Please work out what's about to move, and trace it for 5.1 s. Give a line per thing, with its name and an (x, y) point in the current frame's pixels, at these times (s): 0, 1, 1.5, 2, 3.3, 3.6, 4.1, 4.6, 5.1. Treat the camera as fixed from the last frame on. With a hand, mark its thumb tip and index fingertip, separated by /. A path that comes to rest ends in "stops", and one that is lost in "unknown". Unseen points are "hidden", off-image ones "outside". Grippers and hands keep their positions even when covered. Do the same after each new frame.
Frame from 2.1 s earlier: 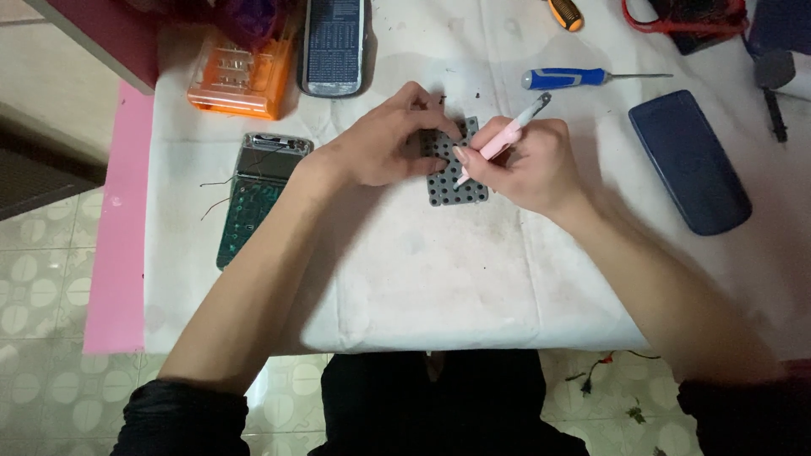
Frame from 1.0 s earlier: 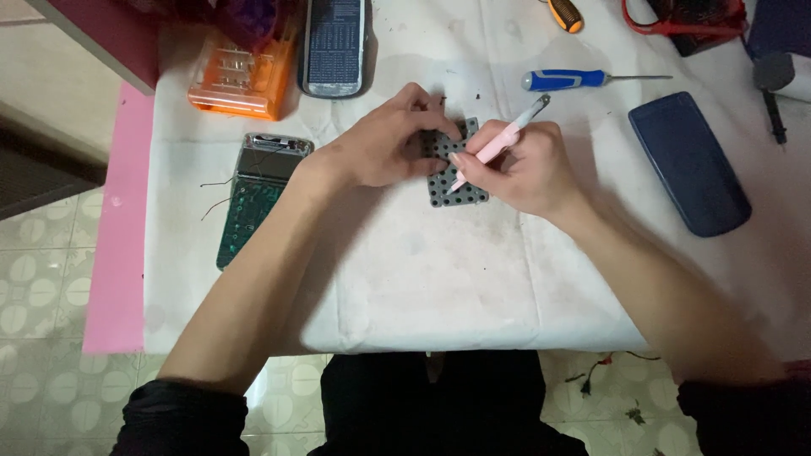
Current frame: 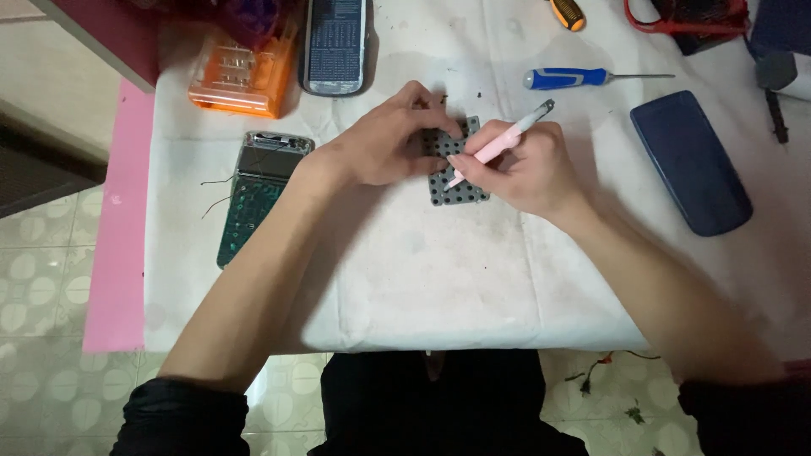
left hand: (441, 170)/(463, 136) (440, 170)/(463, 138) (450, 153)/(467, 116) (454, 140)/(462, 120) (455, 130)/(462, 126) stops

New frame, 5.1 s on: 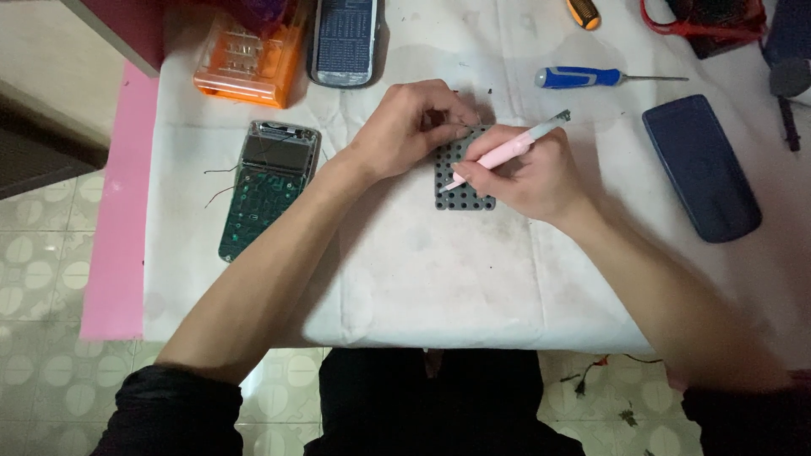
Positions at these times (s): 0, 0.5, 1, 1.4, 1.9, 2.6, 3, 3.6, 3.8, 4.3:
left hand: (461, 128)/(473, 126) (468, 162)/(481, 120) stops

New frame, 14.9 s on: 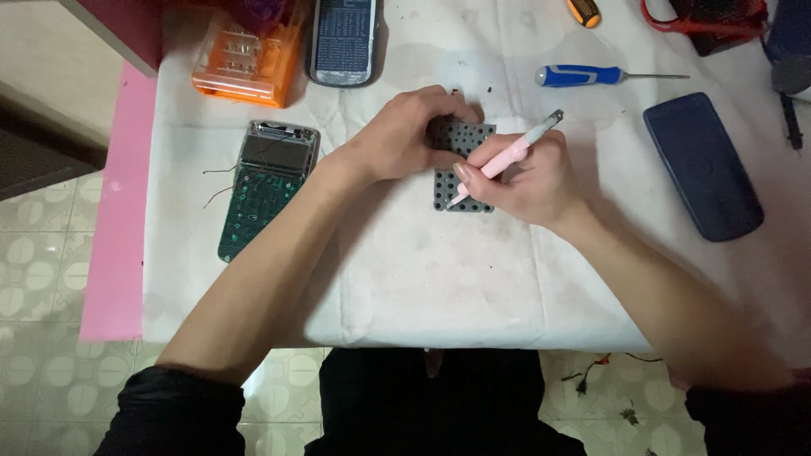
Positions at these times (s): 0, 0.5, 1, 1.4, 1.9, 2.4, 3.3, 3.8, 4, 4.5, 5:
right hand: (462, 166)/(471, 176) (463, 161)/(476, 180) (475, 153)/(488, 171) (467, 160)/(482, 177) (473, 151)/(487, 169) (468, 160)/(482, 173) (469, 160)/(484, 175) (466, 164)/(480, 175) (473, 153)/(484, 170) (476, 153)/(490, 172) (470, 158)/(483, 174)

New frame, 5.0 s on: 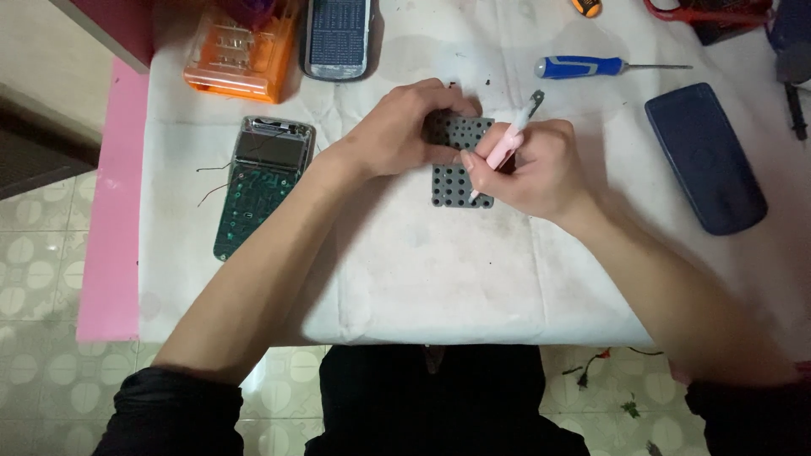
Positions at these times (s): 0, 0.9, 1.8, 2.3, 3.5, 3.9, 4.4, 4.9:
pink and grey pen: (507, 146) (506, 143) (506, 145) (511, 139) (519, 133) (509, 142) stops
right hand: (468, 152)/(482, 168) (470, 147)/(487, 168) (474, 152)/(489, 171) (475, 144)/(490, 160) (490, 136)/(500, 153) (478, 145)/(497, 164) (480, 149)/(501, 170) (480, 141)/(509, 165)

